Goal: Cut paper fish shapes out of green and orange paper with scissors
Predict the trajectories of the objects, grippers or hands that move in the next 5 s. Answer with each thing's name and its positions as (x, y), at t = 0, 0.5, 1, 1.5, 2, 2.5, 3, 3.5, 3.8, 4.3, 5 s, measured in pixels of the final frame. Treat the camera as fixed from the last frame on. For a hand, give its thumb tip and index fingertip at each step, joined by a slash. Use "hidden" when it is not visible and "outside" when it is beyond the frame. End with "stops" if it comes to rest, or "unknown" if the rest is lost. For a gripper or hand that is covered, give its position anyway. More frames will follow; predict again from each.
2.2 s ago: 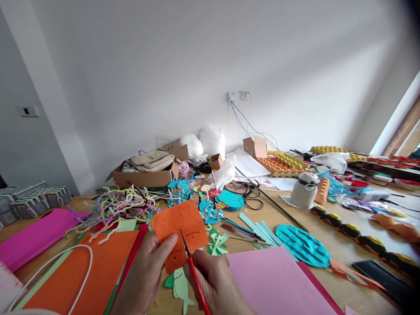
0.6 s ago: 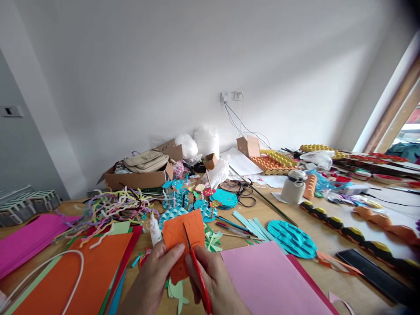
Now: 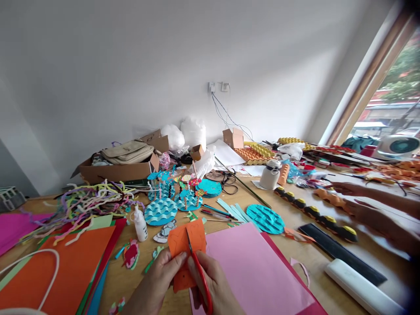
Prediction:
red-handled scissors: (198, 267) (201, 273) (203, 276) (214, 269) (193, 224) (193, 213) (184, 229) (188, 220) (187, 225) (197, 265) (183, 227)
orange paper with fish outline: (179, 256) (183, 266) (186, 270) (181, 254) (160, 225) (150, 226) (134, 218) (142, 221) (136, 221) (135, 221) (140, 227)
orange paper strip: (198, 241) (199, 247) (202, 251) (192, 258) (180, 267) stops
left hand: (191, 250)/(193, 250) (193, 259)/(196, 260) (199, 263)/(199, 262) (189, 249)/(192, 246) (171, 219)/(169, 221) (164, 221)/(163, 224) (160, 219)/(157, 232) (167, 224)/(162, 229) (161, 223)/(157, 240) (157, 225)/(159, 233) (164, 224)/(165, 227)
right hand: (189, 250)/(190, 276) (196, 259)/(191, 284) (199, 262)/(192, 287) (200, 252)/(204, 272) (178, 232)/(185, 225) (174, 221)/(181, 213) (168, 228)/(177, 232) (165, 224)/(177, 219) (165, 228)/(175, 226) (190, 265)/(203, 277) (159, 229)/(173, 227)

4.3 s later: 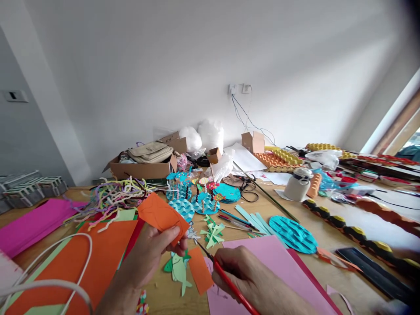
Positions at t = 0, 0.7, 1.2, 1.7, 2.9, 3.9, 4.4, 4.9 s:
red-handled scissors: (222, 273) (209, 231) (201, 262) stops
right hand: (215, 272)/(229, 287) (188, 231)/(199, 230) (188, 259)/(201, 272) (190, 264)/(195, 277) (187, 254)/(199, 275) stops

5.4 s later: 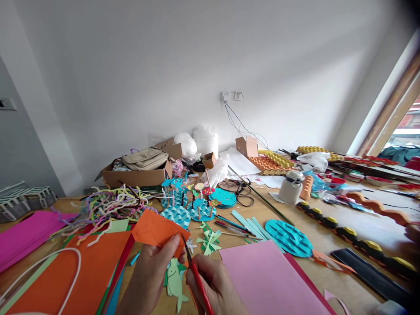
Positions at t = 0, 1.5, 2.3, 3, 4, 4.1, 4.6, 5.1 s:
left hand: (181, 234)/(179, 246) (177, 235)/(175, 241) (175, 234)/(172, 246) (177, 234)/(176, 244) (180, 236)/(175, 236) (180, 235)/(174, 234) (180, 234)/(175, 236) (177, 235)/(173, 238)
right hand: (183, 268)/(188, 284) (184, 272)/(199, 287) (181, 269)/(198, 288) (180, 268)/(196, 287) (181, 269)/(195, 289) (180, 269)/(195, 289) (182, 266)/(196, 287) (181, 266)/(198, 287)

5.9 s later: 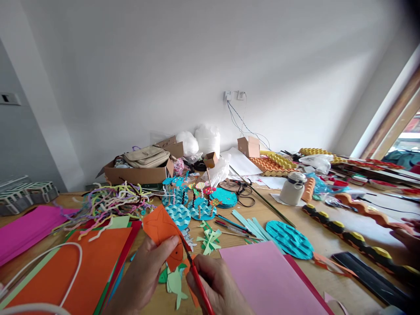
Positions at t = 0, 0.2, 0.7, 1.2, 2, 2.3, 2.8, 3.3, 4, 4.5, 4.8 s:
orange paper with fish outline: (165, 234) (164, 235) (164, 235) (167, 236) (169, 238) (168, 239) (166, 240) (169, 240) stops
left hand: (180, 234)/(176, 240) (180, 234)/(175, 241) (178, 232)/(172, 238) (179, 232)/(176, 236) (182, 234)/(177, 236) (181, 235)/(181, 233) (179, 235)/(177, 239) (182, 235)/(180, 237) (180, 233)/(177, 232) (182, 234)/(181, 235) (181, 236)/(182, 236)

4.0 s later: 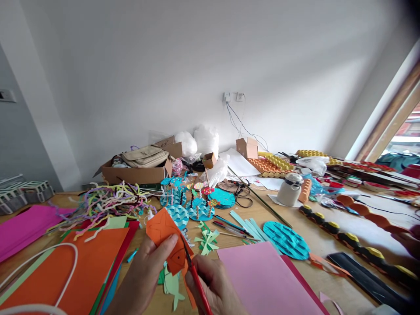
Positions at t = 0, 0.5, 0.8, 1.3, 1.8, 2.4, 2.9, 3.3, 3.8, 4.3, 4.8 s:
left hand: (178, 233)/(175, 233) (180, 234)/(179, 235) (179, 236)/(180, 236) (178, 234)/(178, 235) (180, 236)/(182, 239) (178, 234)/(178, 238) (180, 235)/(180, 241) (180, 234)/(179, 240) (179, 235)/(179, 238) (180, 235)/(182, 239) (180, 237)/(181, 234)
right hand: (182, 264)/(196, 288) (180, 266)/(194, 287) (181, 265)/(197, 287) (181, 266)/(198, 288) (181, 267)/(199, 287) (182, 269)/(199, 288) (183, 271)/(196, 288) (183, 269)/(198, 288) (182, 268)/(198, 288) (182, 271)/(197, 288) (183, 274)/(200, 288)

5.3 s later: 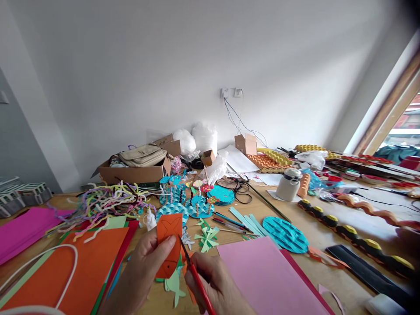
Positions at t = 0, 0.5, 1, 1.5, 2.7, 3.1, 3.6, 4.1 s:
orange paper with fish outline: (169, 245) (169, 245) (169, 245) (169, 248) (169, 250) (169, 250) (177, 252) (174, 252)
left hand: (178, 234)/(182, 233) (179, 235)/(183, 233) (178, 233)/(182, 231) (179, 234)/(178, 242) (176, 232)/(182, 231) (177, 230)/(181, 231) (181, 233)/(183, 230) (180, 232)/(178, 241)

